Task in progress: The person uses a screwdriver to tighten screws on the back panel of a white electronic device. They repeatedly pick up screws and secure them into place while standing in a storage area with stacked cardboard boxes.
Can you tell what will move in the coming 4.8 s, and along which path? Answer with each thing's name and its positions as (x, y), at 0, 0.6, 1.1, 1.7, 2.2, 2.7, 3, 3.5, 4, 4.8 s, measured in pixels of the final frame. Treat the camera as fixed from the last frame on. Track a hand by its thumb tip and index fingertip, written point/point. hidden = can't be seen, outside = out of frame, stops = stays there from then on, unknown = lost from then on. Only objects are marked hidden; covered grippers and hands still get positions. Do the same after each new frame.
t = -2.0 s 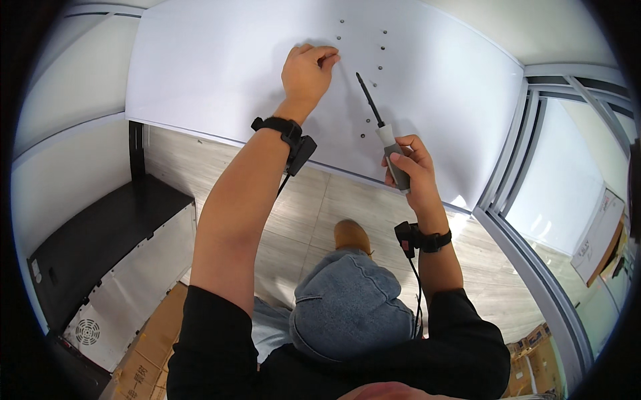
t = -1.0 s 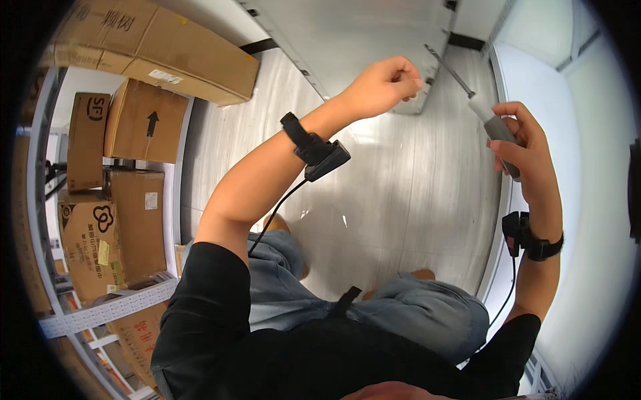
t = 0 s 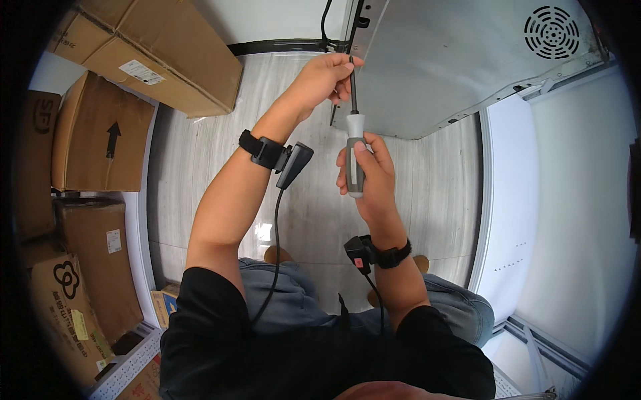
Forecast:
gray-handled screwdriver: (355, 125) (360, 121) (363, 120) (354, 120) (355, 120) (352, 121) (353, 120) (352, 120) (354, 120) (368, 134)
small metal screw: hidden (357, 53) (357, 51) (359, 51) (360, 51) (361, 51) (362, 50) (361, 51) (363, 51) (431, 92)
left hand: (350, 66)/(364, 67) (355, 59)/(370, 65) (358, 56)/(372, 64) (372, 66)/(369, 70) (367, 67)/(370, 66) (373, 76)/(366, 68) (365, 70)/(367, 66) (366, 77)/(363, 67) (369, 72)/(363, 73) (378, 67)/(379, 78)
right hand: (358, 142)/(351, 139) (364, 137)/(357, 133) (375, 134)/(356, 130) (338, 140)/(346, 131) (370, 136)/(335, 131) (336, 144)/(338, 135) (363, 142)/(336, 136) (340, 151)/(334, 141) (339, 155)/(344, 141) (367, 157)/(358, 152)

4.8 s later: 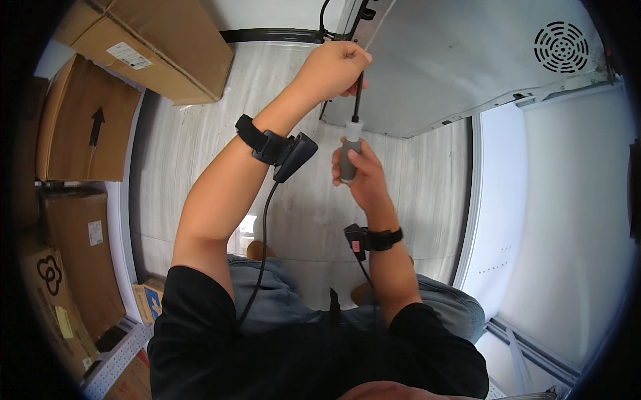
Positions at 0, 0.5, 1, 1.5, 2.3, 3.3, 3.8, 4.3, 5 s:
gray-handled screwdriver: (355, 126) (484, 176) (516, 251) (488, 278) (494, 271) (390, 217) (384, 213) (391, 217) (383, 210)
small metal screw: (426, 86) (464, 119) hidden hidden hidden hidden hidden hidden hidden
left hand: (369, 55)/(369, 67) (464, 111)/(468, 116) (513, 202)/(510, 203) (489, 244)/(489, 242) (488, 243)/(492, 236) (390, 166)/(404, 172) (400, 162)/(404, 166) (404, 166)/(407, 168) (406, 174)/(404, 172)
right hand: (352, 150)/(343, 144) (501, 187)/(488, 194) (525, 260)/(514, 265) (487, 286)/(482, 283) (492, 280)/(488, 278) (387, 235)/(381, 236) (382, 227)/(368, 226) (394, 233)/(376, 230) (369, 226)/(370, 222)

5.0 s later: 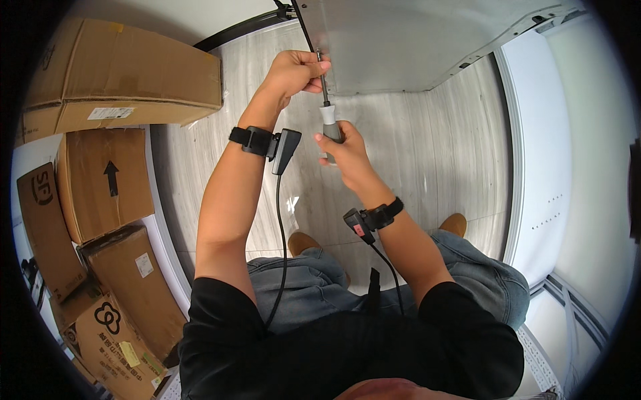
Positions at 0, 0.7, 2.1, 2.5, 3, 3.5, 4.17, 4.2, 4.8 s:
gray-handled screwdriver: (327, 112) (333, 113) (339, 115) (337, 114) (342, 115) (364, 133) (471, 176) (476, 178) (510, 224)
small metal screw: (319, 53) (323, 53) (328, 51) (331, 51) hidden hidden (487, 128) (493, 132) (511, 162)
left hand: (327, 64)/(329, 64) (337, 67)/(333, 65) (333, 64)/(337, 62) (337, 55)/(341, 63) (337, 53)/(343, 64) (364, 76)/(369, 75) (503, 132)/(501, 134) (505, 136)/(504, 138) (531, 187)/(529, 185)
right hand: (318, 135)/(325, 132) (326, 135)/(336, 129) (347, 138)/(331, 126) (334, 146)/(331, 128) (338, 141)/(342, 124) (362, 161)/(363, 144) (472, 194)/(468, 180) (474, 197)/(470, 184) (505, 233)/(503, 225)

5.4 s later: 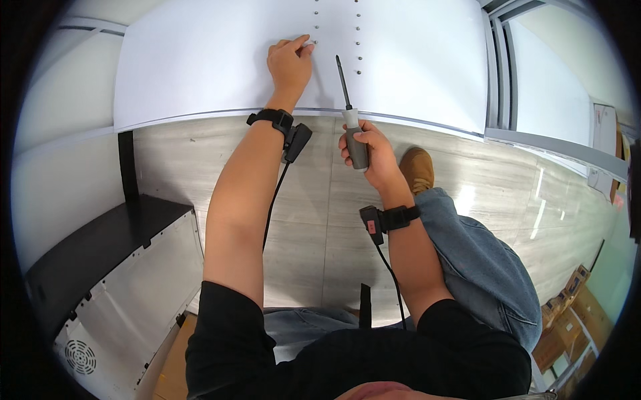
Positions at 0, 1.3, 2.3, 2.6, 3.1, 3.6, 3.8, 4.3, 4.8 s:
gray-handled screwdriver: (351, 114) (250, 249) (248, 233) (250, 223) (250, 222) (251, 219) (251, 223) stops
small metal screw: hidden (205, 234) (204, 215) (208, 206) stops
left hand: (309, 47)/(309, 40) (211, 241)/(211, 228) (207, 220)/(210, 212) (215, 208)/(213, 207) stops
right hand: (358, 133)/(348, 128) (259, 254)/(258, 249) (258, 238)/(258, 236) (259, 239)/(265, 229) (265, 232)/(264, 225) (266, 243)/(272, 222) (265, 243)/(265, 233) (267, 242)/(275, 229) (274, 244)/(265, 232)

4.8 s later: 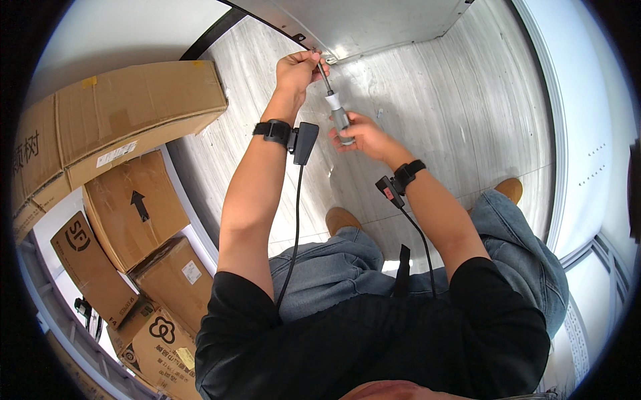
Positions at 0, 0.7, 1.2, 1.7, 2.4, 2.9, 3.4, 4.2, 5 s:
gray-handled screwdriver: (333, 100) (333, 101) (334, 100) (345, 96) (480, 81) (595, 148) (564, 183) (561, 181) (551, 182)
small metal screw: (314, 51) (314, 52) hidden hidden (430, 32) (561, 76) (567, 109) (569, 139) hidden
left hand: (318, 53)/(321, 56) (321, 54)/(320, 55) (314, 47)/(320, 53) (320, 46)/(328, 51) (424, 29)/(436, 32) (567, 72)/(565, 79) (565, 134)/(563, 131) (568, 141)/(571, 136) (501, 134)/(491, 141)
right hand: (339, 131)/(333, 119) (334, 135)/(334, 119) (333, 134)/(341, 117) (337, 131)/(354, 118) (495, 105)/(496, 103) (603, 170)/(595, 165) (562, 197)/(559, 190) (558, 195)/(556, 190) (554, 201)/(548, 188)

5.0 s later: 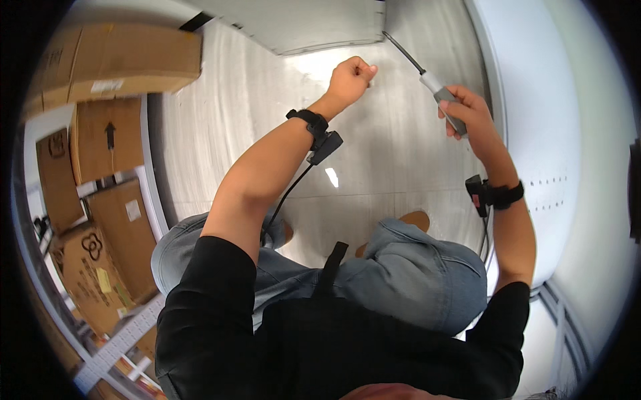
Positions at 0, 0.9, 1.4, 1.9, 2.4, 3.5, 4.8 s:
gray-handled screwdriver: (430, 81) (314, 110) (317, 101) (319, 102) (318, 107) stops
left hand: (376, 67)/(368, 76) (314, 78)/(325, 81) (321, 67)/(329, 68) (322, 69)/(329, 68) (326, 74)/(326, 72) (325, 80)/(323, 75) (323, 81)/(321, 73)
right hand: (444, 103)/(438, 98) (313, 122)/(317, 124) (317, 113)/(316, 115) (321, 114)/(315, 116) (312, 119)/(315, 122) (302, 129)/(321, 119) (304, 133)/(320, 125)

